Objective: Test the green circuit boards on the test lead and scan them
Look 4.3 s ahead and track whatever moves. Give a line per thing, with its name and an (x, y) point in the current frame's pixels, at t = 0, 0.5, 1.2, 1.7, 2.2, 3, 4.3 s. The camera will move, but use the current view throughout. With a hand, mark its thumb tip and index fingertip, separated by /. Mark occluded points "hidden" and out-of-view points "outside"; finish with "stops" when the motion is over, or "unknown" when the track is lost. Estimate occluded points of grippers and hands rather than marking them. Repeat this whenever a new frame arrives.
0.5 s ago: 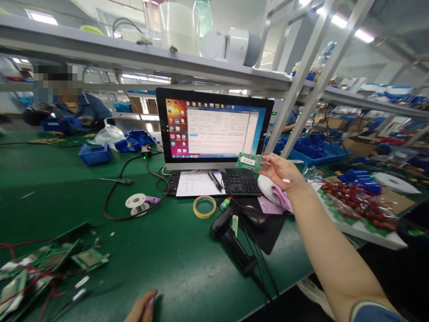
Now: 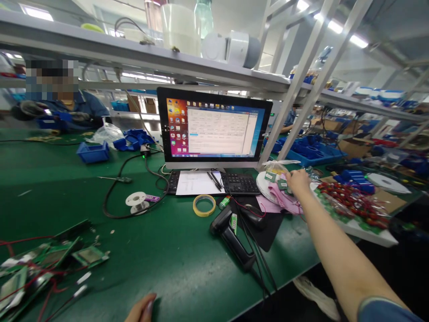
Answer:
green circuit board with barcode label: (74, 230) (74, 230) (74, 230) (67, 235) (110, 281) (114, 286) (114, 286)
green battery with red wire: (225, 202) (222, 202) (174, 212) stops
right hand: (276, 175)/(279, 173) (230, 196)/(234, 197) (177, 211)/(182, 214) (67, 230)/(73, 222) (119, 261)/(110, 270) (168, 244)/(164, 247) (146, 256)/(145, 257)

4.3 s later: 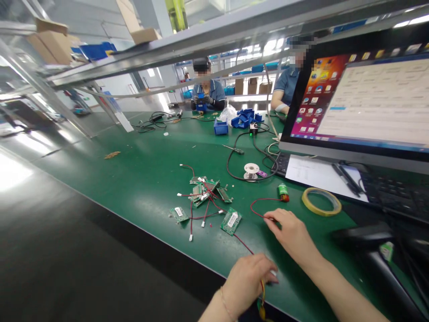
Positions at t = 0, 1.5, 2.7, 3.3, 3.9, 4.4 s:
yellow and green test lead: (261, 307) (277, 308) (279, 313) (269, 307) (262, 317) (252, 295)
left hand: (279, 280)/(279, 275) (288, 262)/(292, 263) (296, 279)/(297, 285) (260, 258)/(257, 246) (244, 273)/(254, 268) (241, 257)/(250, 254)
right hand: (266, 218)/(264, 219) (300, 261)/(297, 268) (292, 276)/(304, 274) (277, 293)/(270, 265) (252, 301)/(266, 312) (240, 219)/(238, 214)

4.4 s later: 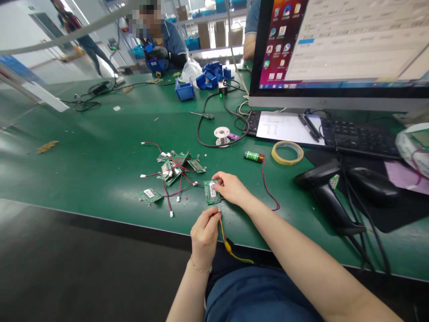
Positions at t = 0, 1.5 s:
green circuit board with barcode label: (212, 192) (244, 197)
yellow and green test lead: (228, 246) (243, 249)
left hand: (217, 219)/(224, 214) (243, 220)/(249, 218)
right hand: (214, 186)/(211, 181) (246, 195)/(244, 189)

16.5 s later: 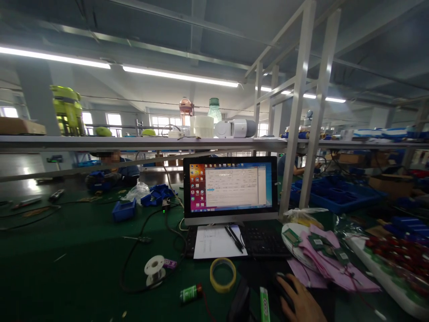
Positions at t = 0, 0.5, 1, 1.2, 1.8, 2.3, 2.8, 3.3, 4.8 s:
green circuit board with barcode label: hidden hidden outside outside outside outside outside outside (302, 245)
green battery with red wire: (191, 292) (191, 292) (191, 292) (191, 292) (191, 292) (191, 292) (190, 298) (189, 301) (192, 300)
right hand: (283, 296)/(278, 279) (261, 320)/(256, 290) outside outside outside outside outside outside (296, 237)/(299, 238)

